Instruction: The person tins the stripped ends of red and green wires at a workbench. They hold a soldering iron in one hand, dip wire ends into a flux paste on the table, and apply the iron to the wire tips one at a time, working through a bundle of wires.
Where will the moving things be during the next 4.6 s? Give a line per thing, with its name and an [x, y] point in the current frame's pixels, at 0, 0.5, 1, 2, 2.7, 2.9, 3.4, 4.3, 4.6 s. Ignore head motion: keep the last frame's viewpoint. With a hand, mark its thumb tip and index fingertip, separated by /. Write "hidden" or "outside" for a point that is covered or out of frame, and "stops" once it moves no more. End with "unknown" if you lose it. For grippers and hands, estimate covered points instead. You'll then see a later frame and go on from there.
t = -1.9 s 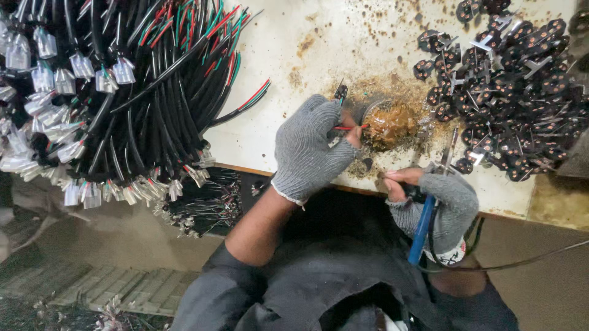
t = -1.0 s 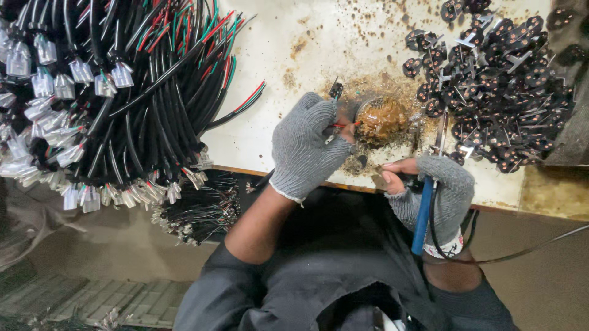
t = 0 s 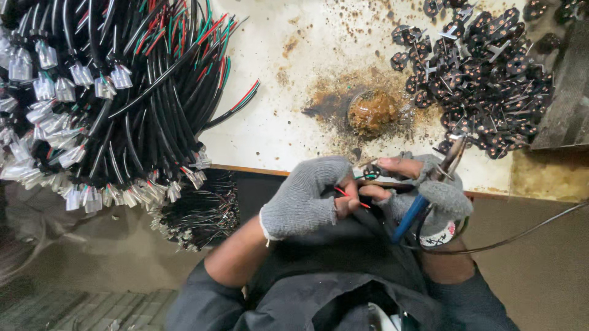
blue-handled soldering iron: [426, 195] [409, 199] [401, 186] [396, 182] [392, 181] [391, 181] [397, 206] [394, 224] [397, 220]
black cable with red and green wires: [331, 190] [347, 213] [335, 180] [338, 172] [336, 169] [338, 169] [342, 170] [346, 175] [348, 174]
black disc switch with metal bracket: [371, 172] [370, 190] [359, 159] stops
left hand: [354, 208]/[346, 203] [349, 236]/[343, 216] [348, 186]/[342, 176] [354, 171]/[346, 167] [352, 171]/[344, 167] [356, 169]/[350, 163] [355, 168]/[346, 163] [356, 172]/[347, 167] [356, 175]/[348, 168]
right hand: [379, 180]/[388, 162] [370, 191]/[376, 191] [356, 178]/[370, 158] [358, 169]/[363, 155] [352, 173]/[362, 158] [352, 174]/[364, 159] [367, 215]/[382, 179] [379, 219]/[373, 202] [381, 212]/[378, 196]

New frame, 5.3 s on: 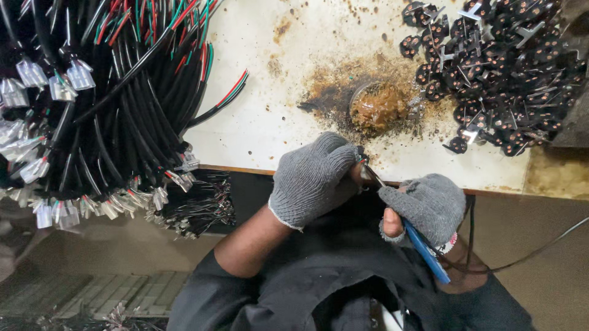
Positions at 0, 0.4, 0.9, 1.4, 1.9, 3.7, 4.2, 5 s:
blue-handled soldering iron: [403, 219] [405, 218] [418, 200] [421, 189] [403, 189] [429, 174] [469, 98] [464, 103]
black cable with red and green wires: [349, 171] [351, 171] [357, 172] [360, 174] [361, 175] hidden hidden hidden
black disc switch with metal bracket: [360, 153] [361, 153] [368, 156] [366, 155] [367, 169] hidden hidden hidden
left hand: [359, 176]/[349, 166] [360, 169]/[351, 163] [362, 160]/[356, 159] [363, 156]/[353, 158] [357, 166]/[350, 164] unknown
right hand: [384, 213]/[381, 194] [389, 206]/[387, 193] [384, 199]/[393, 184] [396, 178]/[397, 171] [378, 173]/[378, 155] [392, 160]/[397, 150] [436, 90]/[458, 72] [438, 88]/[455, 78]

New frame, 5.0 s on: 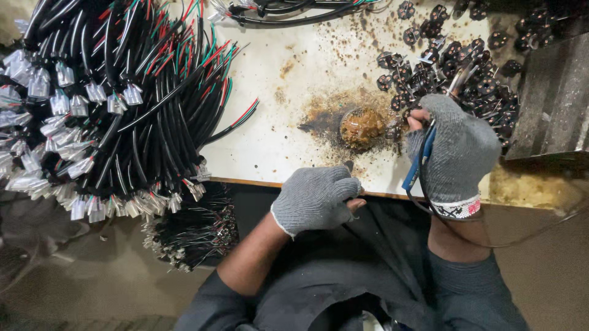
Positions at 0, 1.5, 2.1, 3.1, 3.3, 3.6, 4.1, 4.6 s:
blue-handled soldering iron: [433, 127] [414, 185] [434, 186] [392, 182] [389, 182] [387, 184] [433, 200] [417, 204]
black cable with red and green wires: [161, 104] [161, 104] [161, 104] [174, 103] [160, 108] [175, 225] [333, 220] [343, 210]
black disc switch with metal bracket: hidden [362, 184] [381, 182] [357, 168] [357, 168] [356, 168] [354, 174] [354, 174]
left hand: [360, 206]/[352, 194] [343, 201]/[356, 181] [357, 191]/[354, 179] [181, 117]/[164, 107] [151, 120]/[147, 124] [210, 184]/[220, 198] [321, 237]/[321, 226] [353, 211]/[347, 212]
right hand: [411, 116]/[423, 107] [366, 191]/[411, 170] [386, 172]/[425, 170] [357, 180]/[374, 174] [355, 179]/[372, 171] [351, 179]/[369, 167] [380, 197]/[385, 193] [370, 206]/[379, 197]

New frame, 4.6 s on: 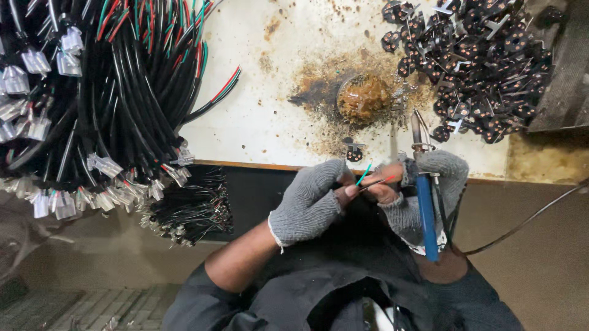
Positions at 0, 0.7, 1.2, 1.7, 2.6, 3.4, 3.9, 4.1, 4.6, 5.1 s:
blue-handled soldering iron: [423, 182] [409, 210] [431, 168] [430, 172] [398, 169] [422, 178] [404, 197] [404, 202] [395, 212] [397, 208]
black cable with red and green wires: [342, 191] [342, 183] [329, 175] [336, 172] [316, 127] [332, 166] [334, 167] [336, 167] stops
left hand: [354, 191]/[346, 192] [350, 194]/[350, 161] [354, 174]/[346, 169] [361, 176]/[346, 169] [345, 124]/[322, 124] [343, 168]/[342, 162] [344, 175]/[341, 162] [347, 172]/[339, 162] [349, 171]/[340, 162] [351, 171]/[343, 159]
right hand: [372, 185]/[381, 175] [367, 190]/[372, 186] [365, 174]/[392, 157] [373, 175]/[387, 165] [353, 165]/[376, 156] [393, 193]/[388, 164] [383, 199]/[393, 177] [380, 200]/[387, 182] [377, 201]/[378, 188] [379, 199]/[379, 185]

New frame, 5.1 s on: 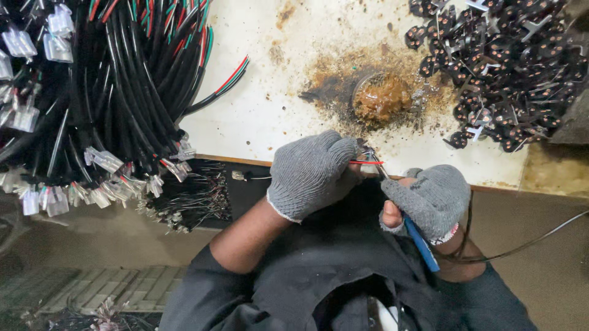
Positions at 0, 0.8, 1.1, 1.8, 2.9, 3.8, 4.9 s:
blue-handled soldering iron: [403, 211] [403, 215] [418, 209] [438, 169] [436, 180] [429, 182] [434, 166]
black cable with red and green wires: [346, 164] [347, 165] [348, 164] [350, 165] [349, 176] [351, 179] [357, 174]
black disc switch with metal bracket: [366, 153] [366, 153] [366, 153] [366, 153] [363, 144] [362, 139] [356, 137]
left hand: [358, 171]/[351, 158] [359, 172]/[349, 159] [358, 167]/[346, 159] [360, 169]/[349, 161] [362, 183]/[358, 174] [358, 190]/[352, 175] [369, 178]/[361, 174]
right hand: [385, 201]/[386, 187] [381, 204]/[383, 191] [392, 202]/[402, 188] [385, 159]/[405, 154] [381, 202]/[418, 169] [375, 183]/[424, 165] [376, 181]/[391, 173]

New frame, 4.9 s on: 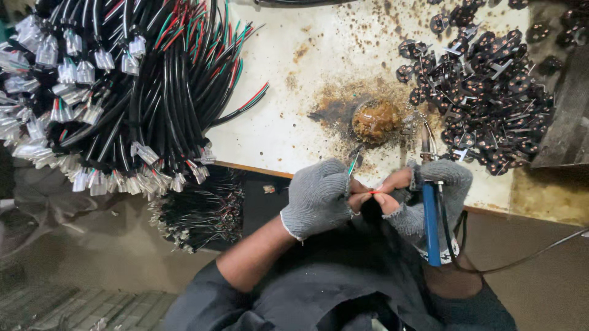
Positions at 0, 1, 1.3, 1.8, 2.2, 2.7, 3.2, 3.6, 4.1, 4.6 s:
blue-handled soldering iron: [429, 188] [437, 196] [431, 199] [427, 206] [419, 211] [399, 197] [396, 199] [395, 199] [399, 227] [396, 239]
black cable with red and green wires: [357, 193] [324, 124] [325, 127] [319, 168] [349, 206] [344, 183] [342, 180] [347, 180] [345, 182] [349, 186]
black disc switch with metal bracket: [356, 156] [336, 88] [336, 91] [337, 129] [374, 186] [360, 178] [358, 175] stops
left hand: [369, 197]/[361, 193] [348, 127]/[336, 123] [346, 128]/[336, 126] [340, 171]/[329, 166] [360, 226]/[352, 216] [349, 193]/[341, 183] [347, 192]/[340, 180] [351, 188]/[344, 179] [352, 189]/[346, 177] [356, 188]/[353, 173]
right hand: [375, 200]/[389, 194] [385, 199]/[429, 183] [381, 199]/[429, 186] [379, 194]/[416, 185] [369, 195]/[376, 177] [370, 189]/[369, 168] [360, 191]/[369, 177] [360, 190]/[368, 174] [372, 226]/[381, 202] [377, 230]/[377, 215]

